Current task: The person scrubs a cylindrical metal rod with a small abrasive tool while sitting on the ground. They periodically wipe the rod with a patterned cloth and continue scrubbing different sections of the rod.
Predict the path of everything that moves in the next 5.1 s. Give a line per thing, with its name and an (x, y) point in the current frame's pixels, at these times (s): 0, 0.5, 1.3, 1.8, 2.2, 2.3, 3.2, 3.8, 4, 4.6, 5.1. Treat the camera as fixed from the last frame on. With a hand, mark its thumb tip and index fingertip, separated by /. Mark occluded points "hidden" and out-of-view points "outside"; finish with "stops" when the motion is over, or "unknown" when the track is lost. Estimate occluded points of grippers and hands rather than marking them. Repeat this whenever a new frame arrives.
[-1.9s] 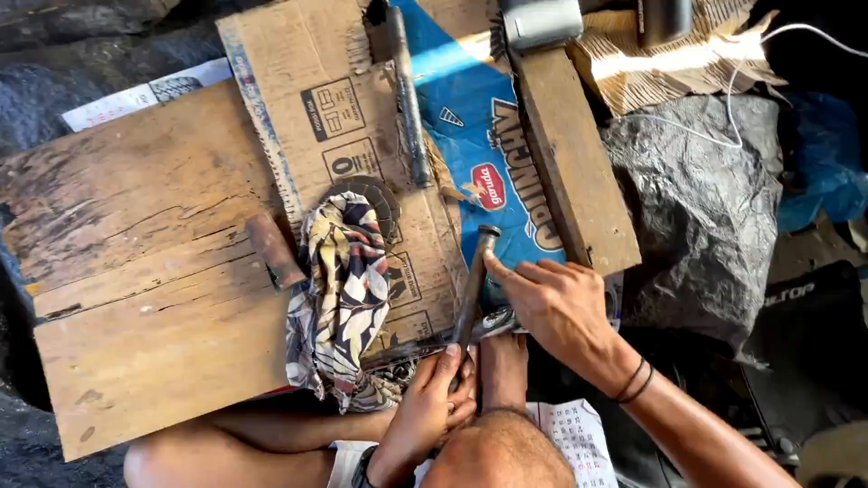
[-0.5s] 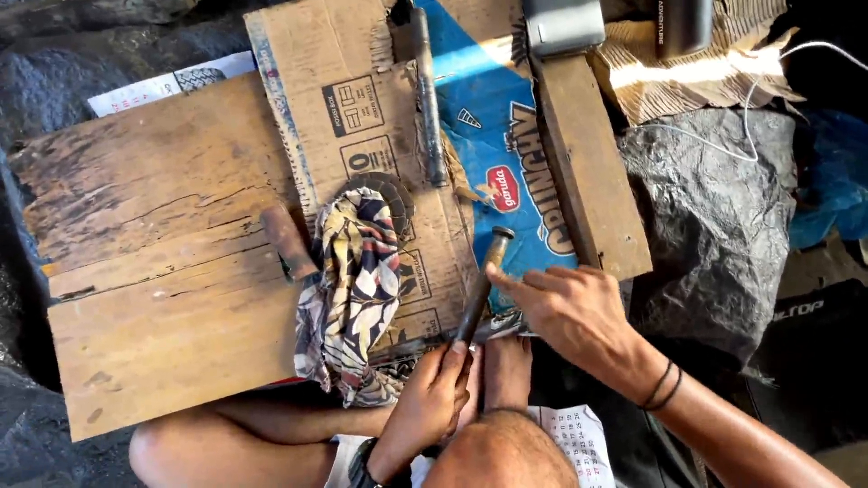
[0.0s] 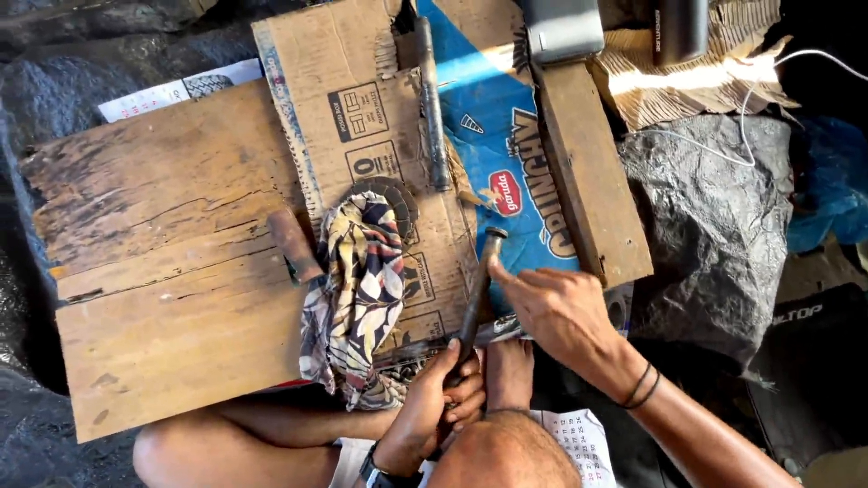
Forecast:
dark metal rod with flanged head: (475, 302) (468, 303) (454, 300) (457, 303) (472, 304) (471, 305) (485, 310) stops
small abrasive piece: hidden hidden hidden (521, 230) (515, 233) (513, 236) (483, 258) (480, 281) (479, 262) (477, 286) (476, 264)
left hand: (459, 336)/(469, 374) (449, 336)/(458, 375) (432, 331)/(463, 355) (449, 349)/(462, 369) (464, 336)/(496, 359) (469, 334)/(500, 364) (481, 327)/(516, 343) (472, 326)/(497, 354) (474, 327)/(497, 358) (471, 325)/(497, 354) (478, 328)/(495, 357)
right hand: (505, 287)/(490, 259) (508, 273)/(485, 249) (504, 260)/(491, 242) (534, 245)/(520, 231) (519, 249)/(516, 222) (518, 252)/(513, 219) (486, 257)/(505, 268) (480, 282)/(507, 288) (480, 266)/(505, 271) (479, 289)/(508, 299) (476, 267)/(508, 279)

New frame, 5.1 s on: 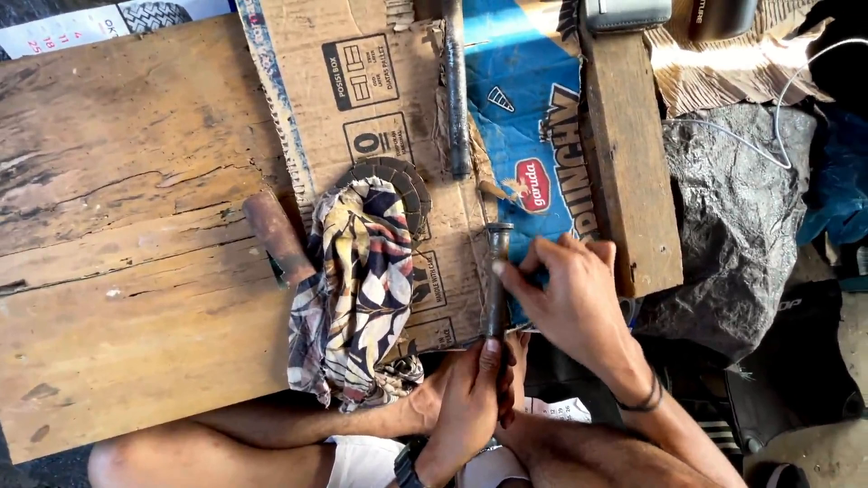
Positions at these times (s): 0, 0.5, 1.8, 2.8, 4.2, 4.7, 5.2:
small abrasive piece: (496, 267) (499, 249) hidden hidden hidden hidden hidden
right hand: (497, 271)/(532, 287) (499, 253)/(534, 271) (490, 251)/(526, 271) (495, 281)/(527, 303) (510, 253)/(540, 276) (507, 261)/(542, 285) (501, 274)/(537, 294)

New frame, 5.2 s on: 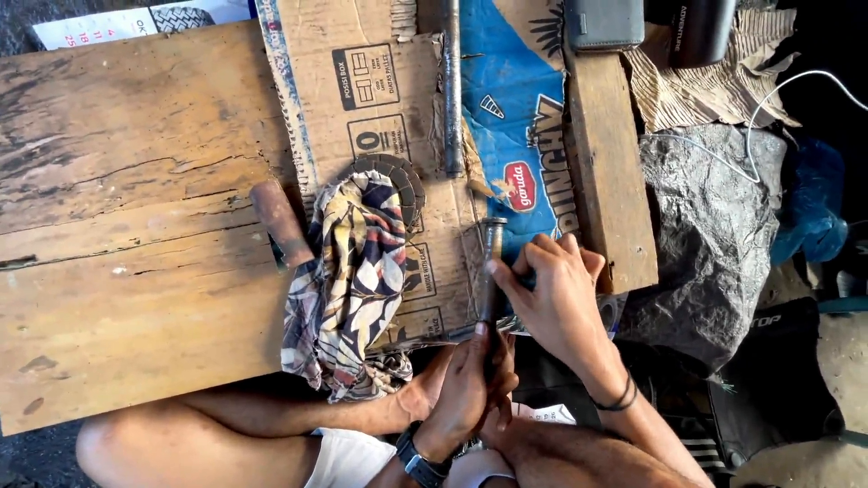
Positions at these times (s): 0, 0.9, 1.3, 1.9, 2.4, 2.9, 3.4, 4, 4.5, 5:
left hand: (484, 318)/(494, 365) (481, 316)/(492, 364) (480, 316)/(490, 366) (483, 317)/(492, 367) (484, 318)/(497, 367) (480, 317)/(489, 367) (480, 315)/(492, 365) (476, 322)/(498, 373) (479, 326)/(491, 391) (470, 331)/(480, 376)
right hand: (491, 268)/(525, 288) (493, 271)/(527, 296) (496, 265)/(527, 291) (494, 269)/(527, 293) (490, 253)/(525, 277) (487, 244)/(521, 271) (489, 238)/(525, 267) (494, 240)/(525, 265) (482, 268)/(519, 291) (480, 260)/(517, 283)

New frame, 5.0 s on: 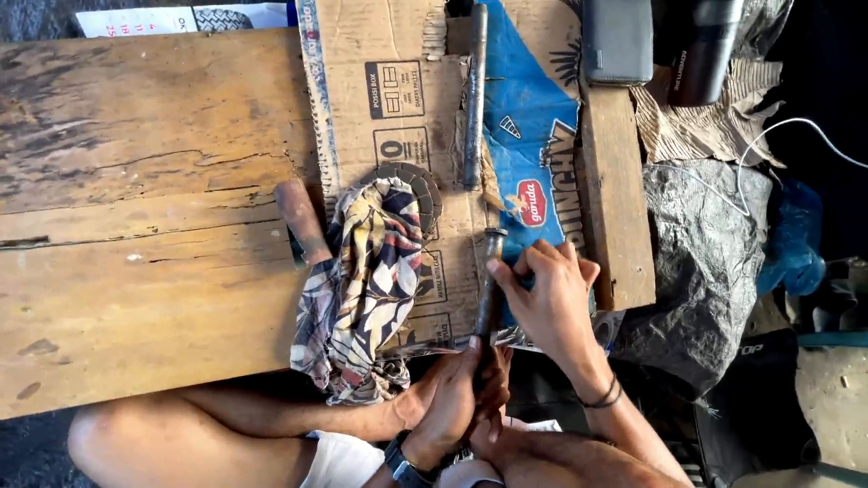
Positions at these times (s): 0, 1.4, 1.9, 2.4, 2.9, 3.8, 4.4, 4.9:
left hand: (478, 334)/(486, 379) (474, 330)/(483, 373) (468, 326)/(479, 372) (469, 331)/(477, 370) (477, 332)/(483, 382) (487, 339)/(498, 358) (483, 333)/(494, 365) (494, 338)/(502, 353)
right hand: (490, 266)/(525, 290) (485, 246)/(520, 271) (483, 247)/(514, 270) (485, 246)/(514, 272) (487, 243)/(516, 269) (489, 241)/(522, 272) (485, 253)/(522, 281) (497, 247)/(526, 278)

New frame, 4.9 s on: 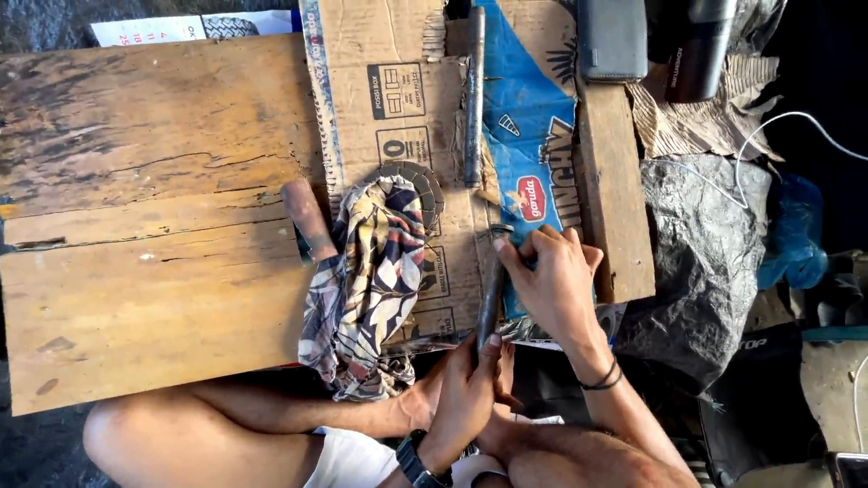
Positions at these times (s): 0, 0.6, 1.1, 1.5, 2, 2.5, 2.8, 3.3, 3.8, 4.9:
left hand: (497, 334)/(505, 349) (507, 325)/(503, 375) (513, 332)/(513, 359) (515, 336)/(495, 371) (521, 338)/(504, 374) (522, 341)/(511, 372) (519, 338)/(505, 374) (512, 342)/(498, 374) (514, 342)/(502, 370) (523, 343)/(512, 361)
right hand: (498, 245)/(527, 275) (498, 262)/(532, 288) (504, 251)/(534, 279) (508, 254)/(539, 281) (508, 256)/(542, 285) (509, 253)/(541, 281) (510, 254)/(542, 282) (501, 257)/(530, 280) (500, 251)/(533, 278) (502, 272)/(540, 291)

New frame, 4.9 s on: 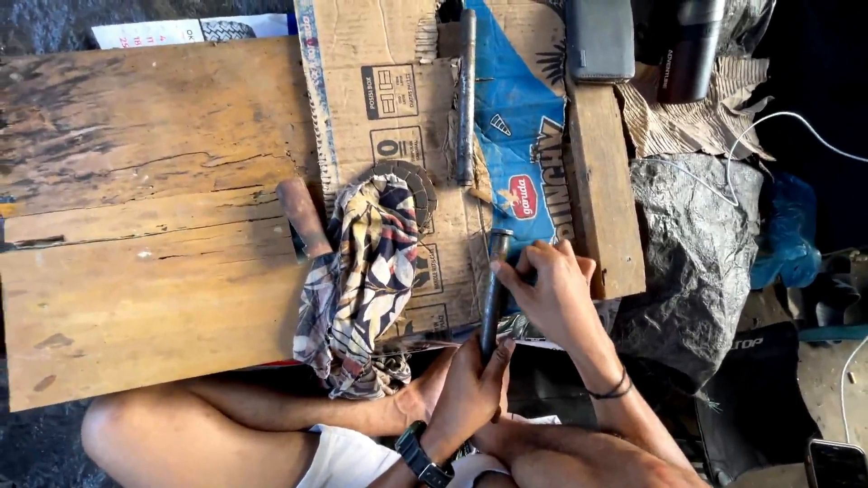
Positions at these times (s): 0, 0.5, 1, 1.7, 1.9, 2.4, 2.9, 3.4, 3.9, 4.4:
left hand: (514, 339)/(504, 357) (504, 333)/(506, 358) (489, 318)/(495, 357) (506, 330)/(504, 364) (504, 327)/(516, 358) (504, 336)/(491, 378) (507, 336)/(494, 368) (506, 339)/(494, 366) (513, 336)/(500, 381) (510, 332)/(493, 370)
right hand: (493, 268)/(531, 287) (492, 241)/(524, 268) (494, 271)/(526, 291) (501, 241)/(533, 270) (504, 240)/(539, 268) (492, 255)/(528, 280) (496, 247)/(529, 273) (497, 253)/(529, 281) (500, 245)/(532, 273) (497, 277)/(531, 305)

